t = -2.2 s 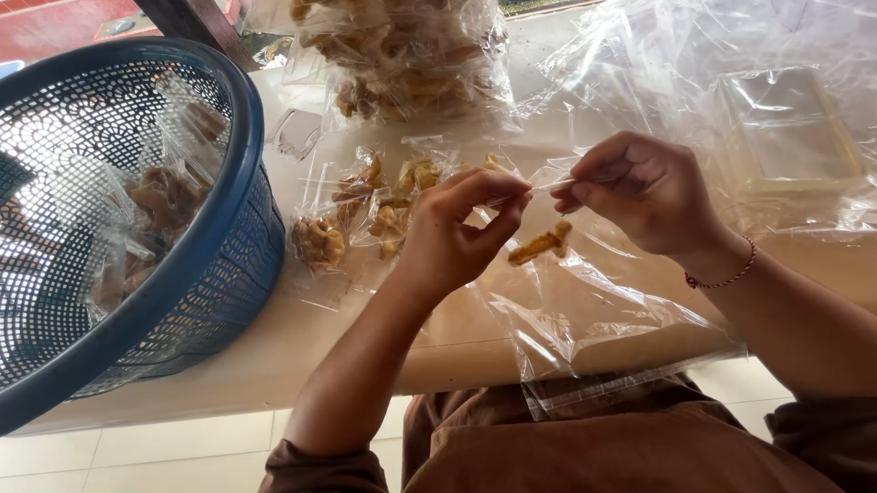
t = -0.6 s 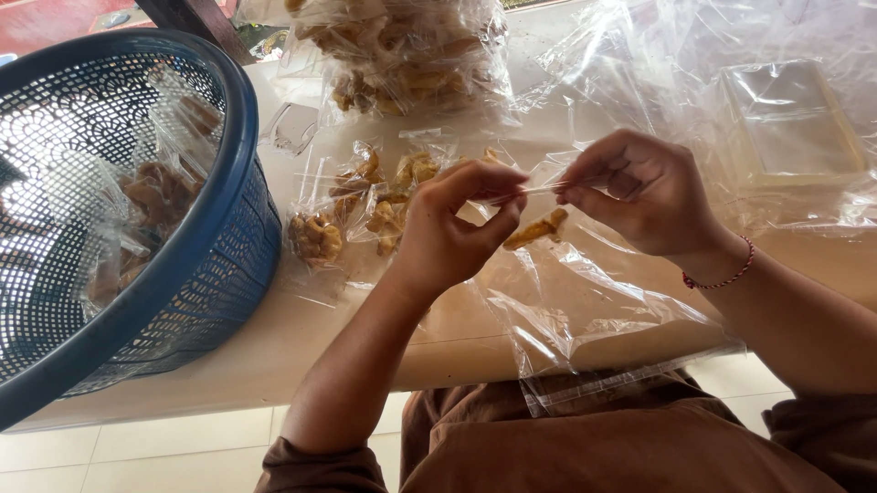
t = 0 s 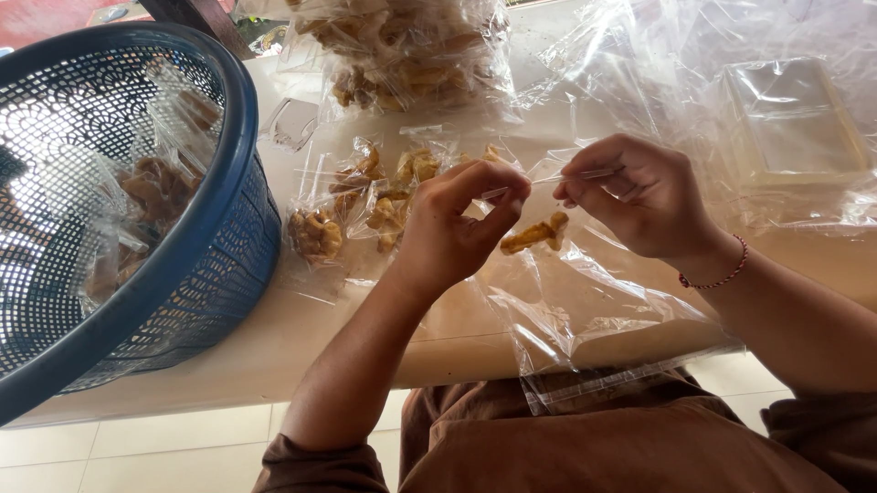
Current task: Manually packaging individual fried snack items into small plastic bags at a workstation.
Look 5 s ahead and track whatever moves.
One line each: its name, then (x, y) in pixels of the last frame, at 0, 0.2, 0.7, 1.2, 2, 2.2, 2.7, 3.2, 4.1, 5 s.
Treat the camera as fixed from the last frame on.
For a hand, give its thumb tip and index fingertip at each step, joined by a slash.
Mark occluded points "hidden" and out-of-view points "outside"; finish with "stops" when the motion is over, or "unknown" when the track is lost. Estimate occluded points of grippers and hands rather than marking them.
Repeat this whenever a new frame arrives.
left hand: (518, 191)/(526, 189) (531, 206)/(538, 204) (529, 199)/(533, 195) (534, 206)/(538, 204) (545, 209)/(541, 190) (543, 206)/(544, 200) (540, 209)/(541, 204) (539, 204)/(541, 202) (534, 202)/(535, 195) (534, 206)/(533, 200)
right hand: (569, 185)/(566, 174) (573, 185)/(572, 182) (565, 192)/(566, 182) (564, 195)/(568, 180) (562, 207)/(567, 203) (561, 204)/(561, 192) (564, 204)/(562, 197) (558, 200)/(560, 181) (562, 203)/(565, 177) (558, 198)/(564, 190)

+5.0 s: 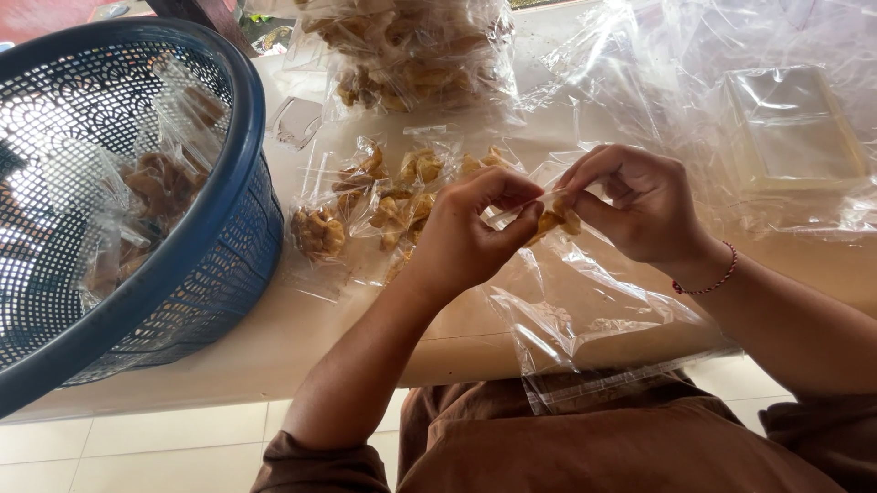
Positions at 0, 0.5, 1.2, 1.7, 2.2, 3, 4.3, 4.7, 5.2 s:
small clear bag with elongated fried snack: (555, 216) (551, 225) (537, 205) (575, 221) (767, 381) (625, 224) (543, 127) (546, 116) (535, 128)
large clear plastic bag: (599, 281) (599, 281) (599, 281) (599, 281) (598, 267) (626, 237) (614, 221) (613, 221) (612, 229)
left hand: (539, 206)/(539, 200) (542, 206)/(538, 204) (522, 193)/(514, 175) (551, 214)/(526, 183) (593, 335)/(600, 336) (665, 308)/(689, 265) (654, 253)/(643, 203) (524, 203)/(486, 145) (521, 199)/(501, 133)
right hand: (563, 199)/(568, 191) (565, 198)/(569, 180) (565, 216)/(554, 178) (601, 227)/(565, 177) (811, 341)/(733, 307) (659, 216)/(640, 192) (541, 123)/(552, 91) (545, 108)/(550, 79) (520, 137)/(543, 69)

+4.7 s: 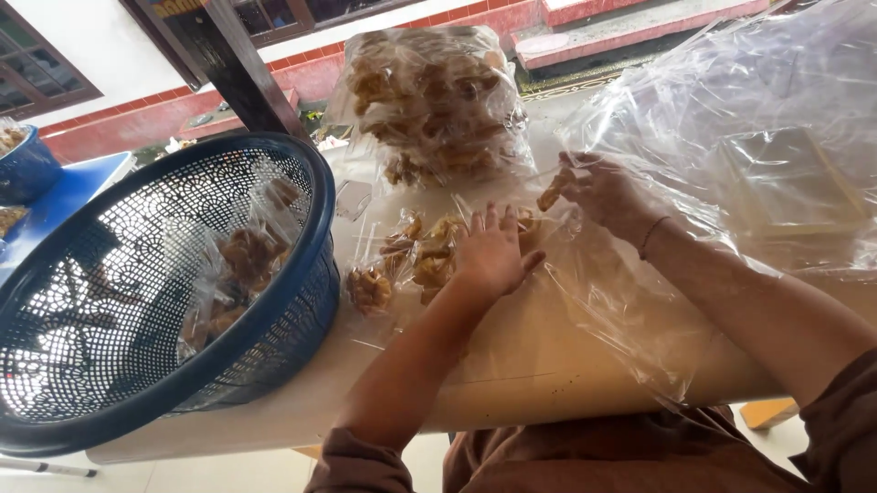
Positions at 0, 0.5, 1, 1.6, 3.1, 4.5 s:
small clear bag with elongated fried snack: (555, 188) (548, 197) (564, 204) stops
small clear bag with round golden snack: (444, 233) (444, 233) (444, 233) (444, 233) hidden (542, 224)
large clear plastic bag: (630, 274) (629, 282) (626, 291) (642, 309) (613, 305) (613, 305)
left hand: (545, 260)/(509, 212) (541, 256)/(521, 202) (520, 258)/(530, 218) (535, 277)/(552, 245) (478, 240)/(466, 220) (547, 255)/(536, 203)
right hand: (557, 179)/(560, 156) (540, 203)/(555, 148) (574, 266)/(577, 218) (659, 325)/(610, 301) (607, 232)/(587, 214) (588, 220)/(574, 189)

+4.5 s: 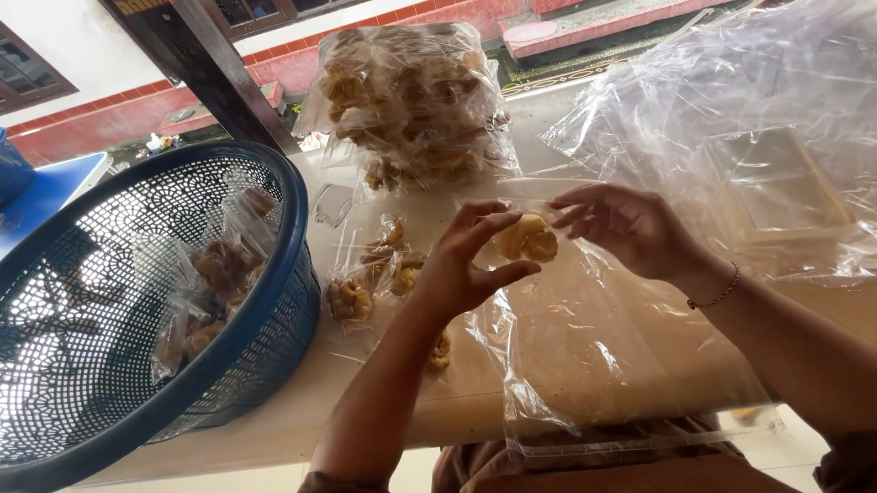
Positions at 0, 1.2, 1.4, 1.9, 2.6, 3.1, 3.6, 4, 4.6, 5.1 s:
small clear bag with round golden snack: (526, 237) (544, 292) (543, 290) (547, 295) (552, 295) (556, 295) (550, 292) (551, 291) (545, 284) (553, 296)
left hand: (533, 266)/(520, 213) (515, 245)/(530, 239) (525, 255)/(529, 237) (525, 252)/(537, 244) (526, 255)/(533, 245) (529, 261)/(533, 246) (526, 256)/(535, 248) (530, 259)/(535, 248) (529, 257)/(538, 252) (531, 266)/(537, 259)
right hand: (574, 228)/(559, 197) (579, 236)/(572, 231) (578, 243)/(574, 232) (578, 238)/(573, 235) (580, 238)/(575, 233) (583, 253)/(582, 242) (580, 239)/(580, 232) (577, 252)/(583, 233) (573, 252)/(571, 242) (572, 259)/(573, 247)

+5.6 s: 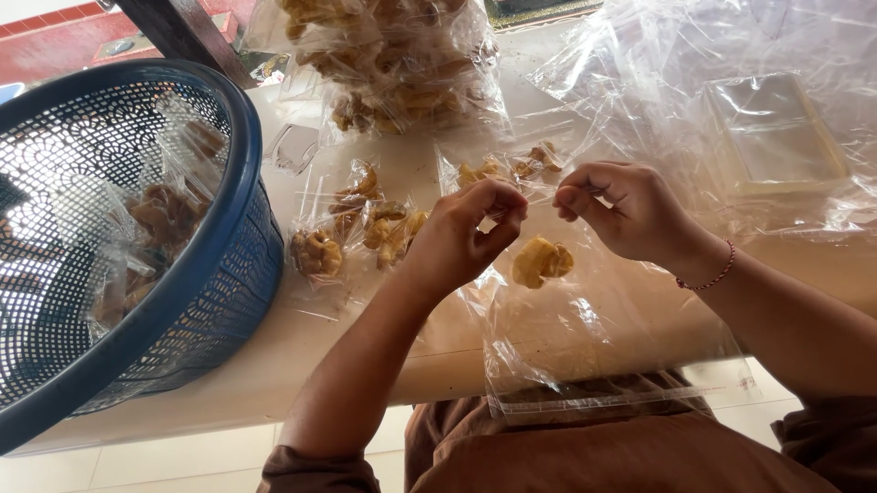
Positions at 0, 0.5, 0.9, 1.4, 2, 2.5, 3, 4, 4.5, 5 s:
small clear bag with round golden snack: (541, 256) (543, 247) (530, 250) (523, 248) (532, 247) (525, 254) (541, 257) (524, 252) (532, 240) (523, 254)
left hand: (521, 215)/(524, 207) (526, 223)/(526, 216) (519, 217)/(523, 208) (519, 214)/(523, 206) (527, 220)/(528, 209) (520, 217)/(524, 209) (530, 228)/(533, 225) (524, 224)/(528, 217) stops
right hand: (562, 190)/(561, 205) (557, 206)/(560, 199) (556, 209)/(556, 200) (550, 209)/(549, 186) (554, 213)/(555, 188) (553, 202)/(551, 212) (551, 214)/(554, 210) (549, 215)/(552, 208) (545, 218)/(549, 203) (542, 207)/(543, 217)

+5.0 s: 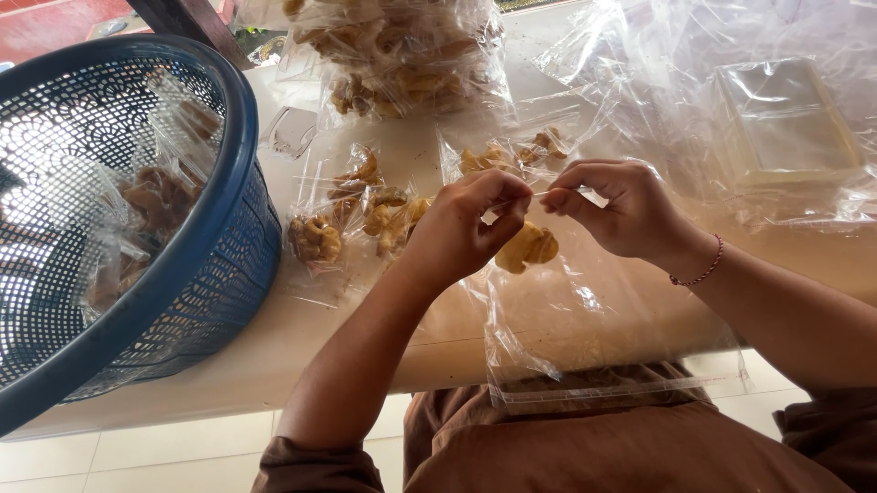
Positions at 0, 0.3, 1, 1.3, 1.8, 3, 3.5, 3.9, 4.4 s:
small clear bag with round golden snack: (528, 242) (542, 239) (543, 233) (543, 243) (550, 242) stops
left hand: (525, 208)/(529, 198) (532, 216)/(537, 209) (530, 219)/(536, 210) (528, 213)/(537, 206) (535, 225)/(539, 217) (544, 227)/(541, 219) (536, 222)/(536, 218) (546, 223)/(539, 222) (543, 227)/(542, 212)
right hand: (548, 194)/(549, 204) (555, 208)/(560, 203) (550, 210)/(556, 204) (548, 213)/(551, 186) (552, 216)/(558, 213) (553, 218)/(555, 217) (552, 205)/(555, 211) (554, 210)/(554, 210) (554, 214)/(548, 196)

